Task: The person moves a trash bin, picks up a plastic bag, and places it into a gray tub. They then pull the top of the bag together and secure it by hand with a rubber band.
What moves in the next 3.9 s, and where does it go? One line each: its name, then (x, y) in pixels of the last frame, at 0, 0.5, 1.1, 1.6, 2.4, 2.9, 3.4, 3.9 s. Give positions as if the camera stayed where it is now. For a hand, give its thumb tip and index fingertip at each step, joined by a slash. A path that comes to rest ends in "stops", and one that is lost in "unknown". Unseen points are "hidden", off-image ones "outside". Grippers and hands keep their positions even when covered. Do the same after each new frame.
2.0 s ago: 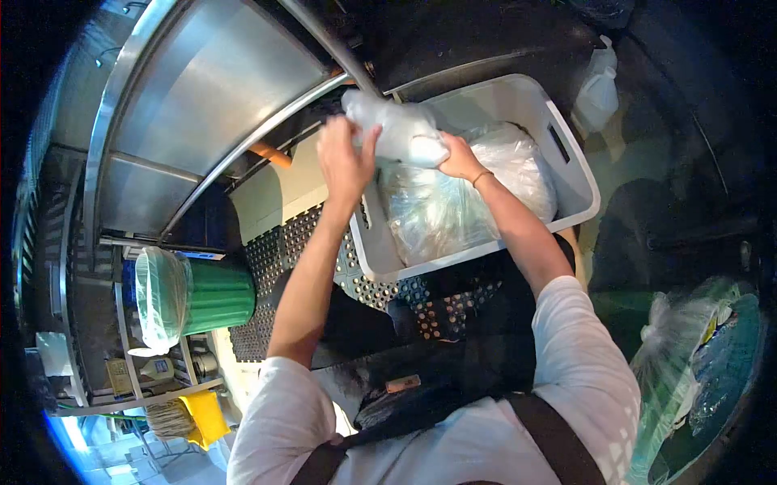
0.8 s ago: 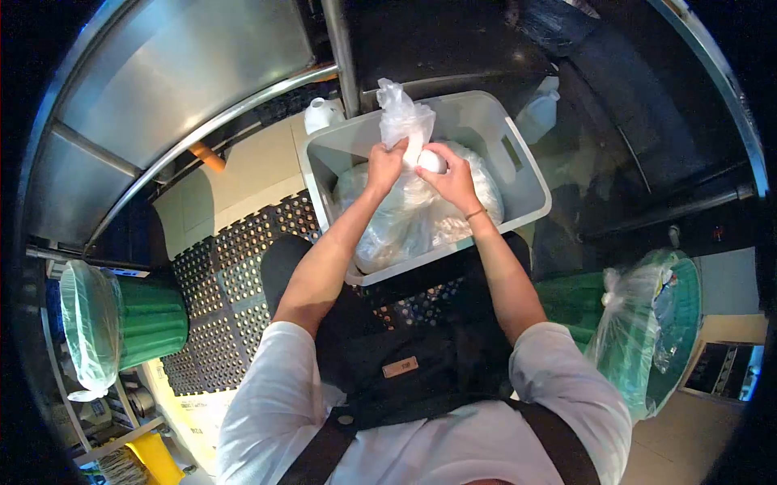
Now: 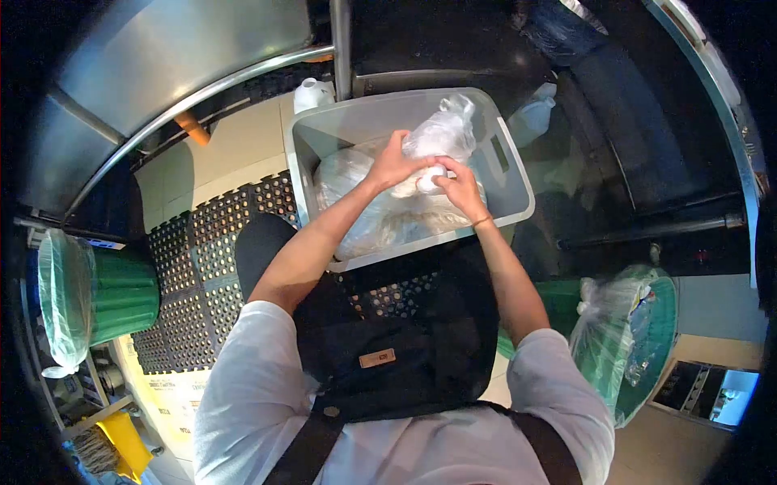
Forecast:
thin orange rubber band: hidden hidden (398, 167) (384, 173) (384, 172) (381, 168) (388, 170) (395, 174)
left hand: (424, 148)/(408, 141) (420, 155)/(415, 154) (374, 156)/(360, 141) (376, 151)/(373, 148) (372, 153)/(374, 152) (369, 147)/(377, 149) (382, 147)/(383, 143) (398, 159)/(396, 154)
right hand: (436, 179)/(433, 162) (436, 191)/(424, 178) (403, 174)/(402, 164) (383, 191)/(392, 178) (395, 180)/(396, 173) (388, 187)/(386, 173) (389, 189)/(392, 173) (401, 186)/(395, 177)

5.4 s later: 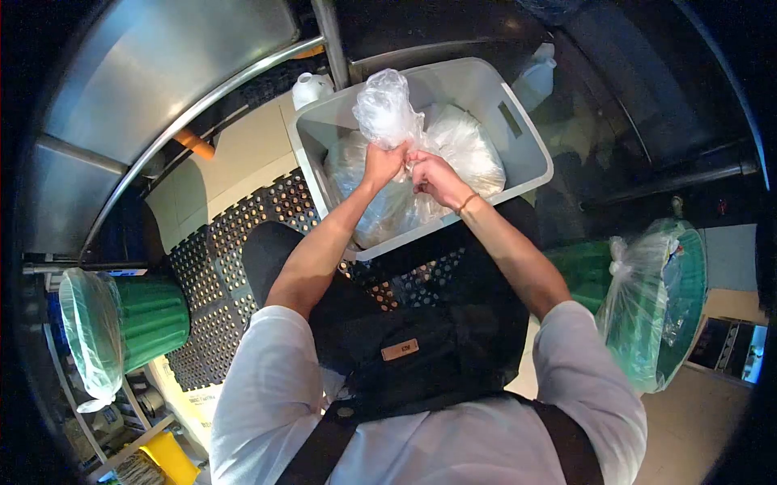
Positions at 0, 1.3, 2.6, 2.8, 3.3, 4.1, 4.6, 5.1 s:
left hand: (410, 144)/(404, 138) (412, 156)/(409, 144) (396, 136)/(385, 128) (392, 136)/(385, 132) (392, 144)/(393, 143) (394, 144)/(394, 143) (397, 145)/(395, 143) (405, 156)/(406, 158)
right hand: (414, 176)/(405, 161) (423, 173)/(424, 171) (406, 171)/(406, 163) (404, 180)/(402, 168) (417, 166)/(414, 162) (409, 166)/(408, 157) (409, 172)/(404, 163) (409, 164)/(414, 161)

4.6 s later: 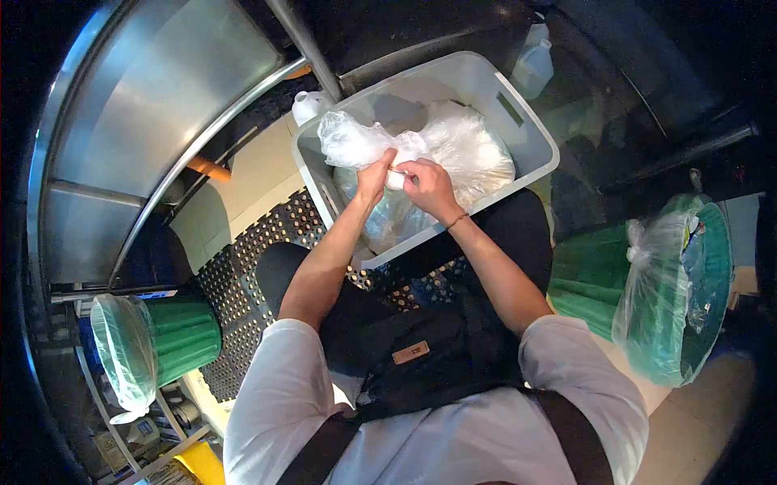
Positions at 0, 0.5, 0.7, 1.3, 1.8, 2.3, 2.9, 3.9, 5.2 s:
thin orange rubber band: (397, 171) (405, 170) (399, 166) (401, 159) (406, 161) (403, 161) (397, 156) (408, 157) (407, 140)
left hand: (396, 152)/(394, 149) (405, 161)/(408, 162) (403, 160)/(382, 163) (403, 161)/(395, 159) (401, 157)/(394, 157) (395, 158)/(397, 156) (389, 151)/(398, 152) (406, 161)/(402, 156) (404, 154)/(377, 147)
right hand: (408, 177)/(402, 169) (409, 169)/(414, 165) (407, 161)/(409, 162) (416, 138)/(414, 137) (411, 138)/(411, 140) (412, 138)/(416, 143) (409, 159)/(404, 153) (410, 146)/(412, 141) (416, 130)/(414, 129)

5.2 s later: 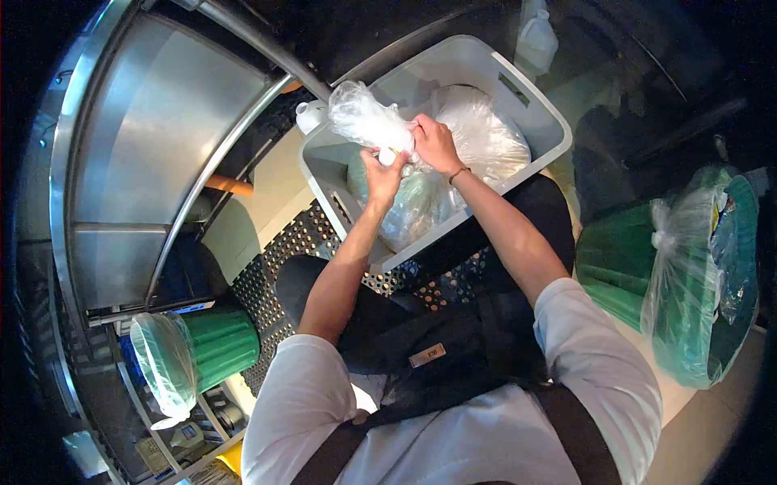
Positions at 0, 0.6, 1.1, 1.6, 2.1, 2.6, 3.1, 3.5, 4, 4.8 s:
translucent white filled plastic bag: (464, 133) (465, 135) (457, 133) (455, 132) (457, 132) (455, 133) (453, 137) (453, 136) (450, 136) (445, 137)
thin orange rubber band: (407, 138) (409, 137) (401, 155) (397, 154) (399, 150) (404, 160) (402, 160) (407, 164) stops
left hand: (406, 153)/(379, 148) (410, 163)/(381, 141) (406, 161)/(396, 150) (404, 168)/(397, 151) (405, 162)/(397, 148) (412, 168)/(409, 156) (399, 153)/(398, 153) (404, 157)/(402, 152) (402, 156)/(399, 155) (407, 152)/(404, 153)
right hand: (413, 126)/(412, 126) (411, 128)/(410, 129) (414, 150)/(413, 153) (412, 167)/(401, 153) (412, 167)/(406, 148) (413, 167)/(411, 159) (410, 168)/(404, 157) (412, 176)/(411, 167) (410, 177)/(403, 162) (403, 176)/(408, 170)

